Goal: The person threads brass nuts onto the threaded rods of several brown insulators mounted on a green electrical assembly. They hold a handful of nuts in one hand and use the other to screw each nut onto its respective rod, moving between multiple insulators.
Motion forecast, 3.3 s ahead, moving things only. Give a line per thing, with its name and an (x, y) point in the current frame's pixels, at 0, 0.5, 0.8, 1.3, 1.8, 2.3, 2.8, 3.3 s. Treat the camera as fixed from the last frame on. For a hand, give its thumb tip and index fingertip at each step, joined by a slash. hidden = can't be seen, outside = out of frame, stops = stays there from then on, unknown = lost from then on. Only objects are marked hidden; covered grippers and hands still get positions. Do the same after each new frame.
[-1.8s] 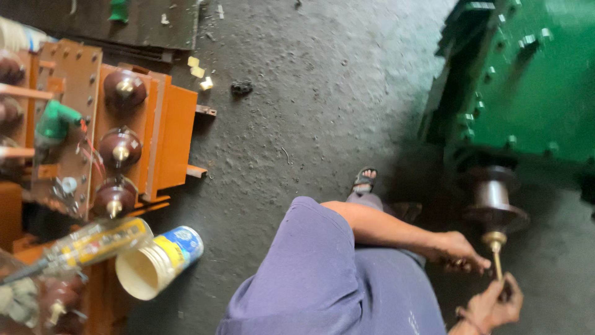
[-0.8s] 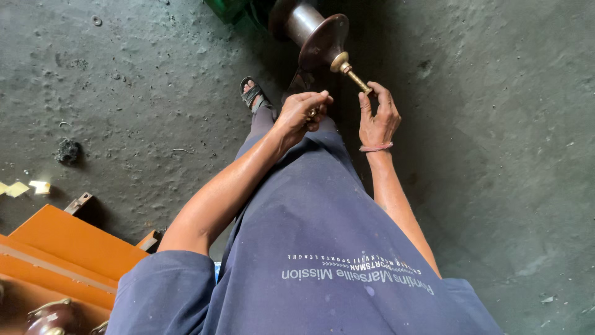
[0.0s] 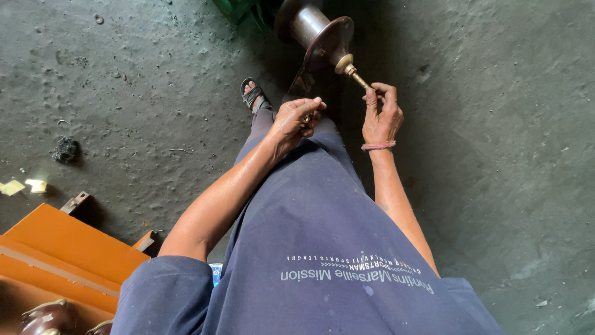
right hand: (369, 88)/(375, 86) (366, 90)/(377, 85) (366, 90)/(376, 83) (371, 84)/(374, 86) (362, 91)/(376, 89) (368, 87)/(371, 94) (375, 79)/(362, 101) (360, 89)/(371, 81)

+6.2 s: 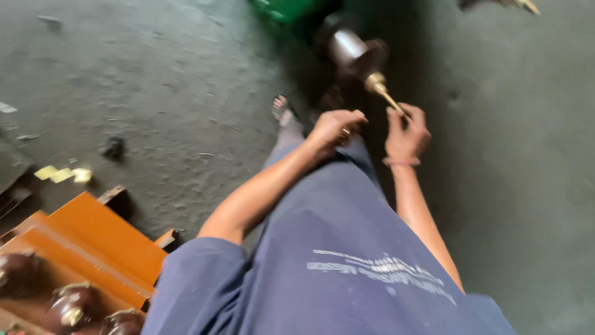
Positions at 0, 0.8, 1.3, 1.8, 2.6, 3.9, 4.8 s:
handful of brass nuts: (345, 134) (346, 135) (339, 133) (329, 133) (316, 137) (328, 124) (297, 129)
brass hex nut: (405, 115) (396, 113) (395, 111) (394, 109) hidden (368, 104) (376, 98)
left hand: (358, 113)/(360, 121) (361, 118)/(362, 129) (353, 113)/(355, 123) (339, 111)/(343, 120) (327, 112)/(332, 120) (331, 97)/(341, 108) (298, 100)/(315, 114)
right hand: (392, 108)/(401, 106) (409, 96)/(389, 126) (407, 90)/(390, 119) (368, 138)/(386, 128) (394, 54)/(407, 56) (378, 87)/(391, 75) (386, 100)/(414, 74)

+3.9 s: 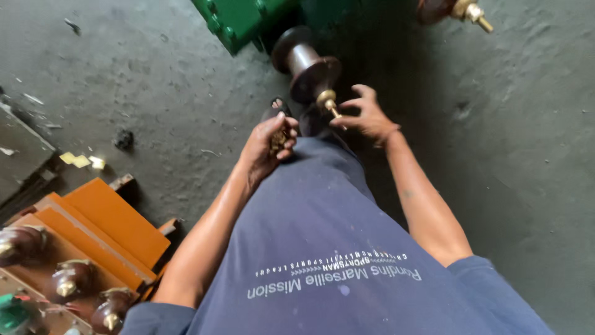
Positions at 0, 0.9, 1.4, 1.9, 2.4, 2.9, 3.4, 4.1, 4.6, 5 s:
handful of brass nuts: (278, 140) (250, 142) (248, 143) (241, 148) (241, 146) (234, 160) (245, 166) (244, 159) (245, 153) (240, 150)
brass hex nut: (338, 117) (344, 112) (348, 109) (347, 103) (321, 115) stops
brass hex nut: hidden hidden hidden hidden hidden hidden (257, 157) (347, 131) (342, 128) (337, 131)
left hand: (281, 114)/(293, 124) (251, 114)/(268, 128) (244, 117)/(268, 130) (237, 118)/(262, 130) (234, 116)/(261, 133) (232, 129)/(254, 149) (252, 145)/(262, 160) (252, 134)/(266, 148) (253, 130)/(265, 143) (249, 127)/(262, 140)
right hand: (345, 102)/(365, 89) (352, 116)/(383, 90) (355, 108)/(389, 93) (343, 95)/(382, 72) (270, 124)/(278, 116) (225, 155)/(227, 149) (256, 161)/(265, 154) (339, 132)/(352, 128) (336, 119)/(346, 134) (330, 122)/(341, 134)

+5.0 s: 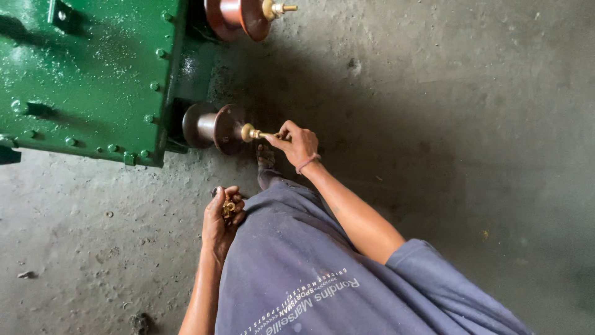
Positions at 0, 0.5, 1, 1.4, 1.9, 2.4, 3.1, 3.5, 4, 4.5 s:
right hand: (267, 136)/(281, 137) (275, 143)/(280, 132) (276, 141)/(281, 130) (271, 135)/(280, 136) (278, 140)/(281, 129) (280, 137)/(283, 126) (277, 135)/(283, 128) (275, 136)/(281, 125) (275, 131)/(282, 128) (277, 131)/(282, 127)

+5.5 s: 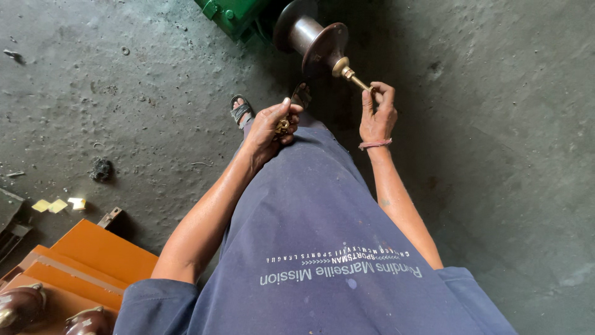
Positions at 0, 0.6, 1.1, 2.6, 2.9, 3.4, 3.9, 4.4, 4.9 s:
brass hex nut: (371, 90) (373, 93) (373, 92) (374, 93) (373, 93) (370, 92) (369, 93) (364, 90) (359, 90)
right hand: (365, 90)/(374, 84) (363, 94)/(372, 86) (363, 95)/(373, 85) (362, 95)/(372, 87) (364, 91)/(372, 90) (360, 93)/(372, 85) (361, 90)/(369, 92) (364, 72)/(359, 93) (350, 80)/(349, 113)

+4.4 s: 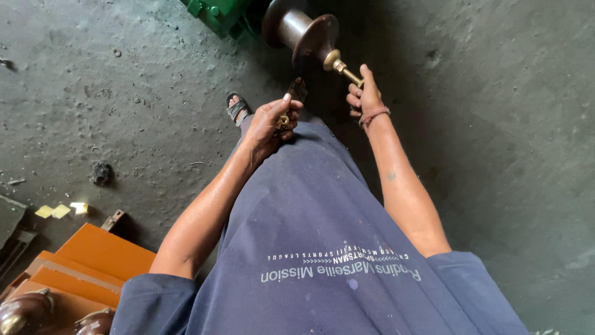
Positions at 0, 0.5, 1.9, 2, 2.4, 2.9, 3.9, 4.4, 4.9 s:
handful of brass nuts: (283, 123) (276, 121) (262, 130) (260, 131) (250, 132) (235, 136) (123, 164) (91, 142) (102, 115)
brass hex nut: (361, 84) (356, 84) (345, 89) (345, 89) (335, 85) hidden hidden (336, 84) (326, 86)
left hand: (287, 96)/(298, 108) (277, 95)/(290, 105) (259, 103)/(274, 112) (257, 106)/(272, 114) (244, 106)/(260, 114) (225, 109)/(243, 116) (111, 139)/(132, 140) (70, 116)/(95, 119) (83, 85)/(110, 91)
right hand: (360, 65)/(357, 87) (346, 74)/(347, 107) (335, 65)/(342, 59) (340, 69)/(348, 58) (338, 72)/(367, 39) (325, 78)/(349, 38) (303, 67)/(338, 34) (341, 78)/(383, 51) (323, 85)/(344, 53)

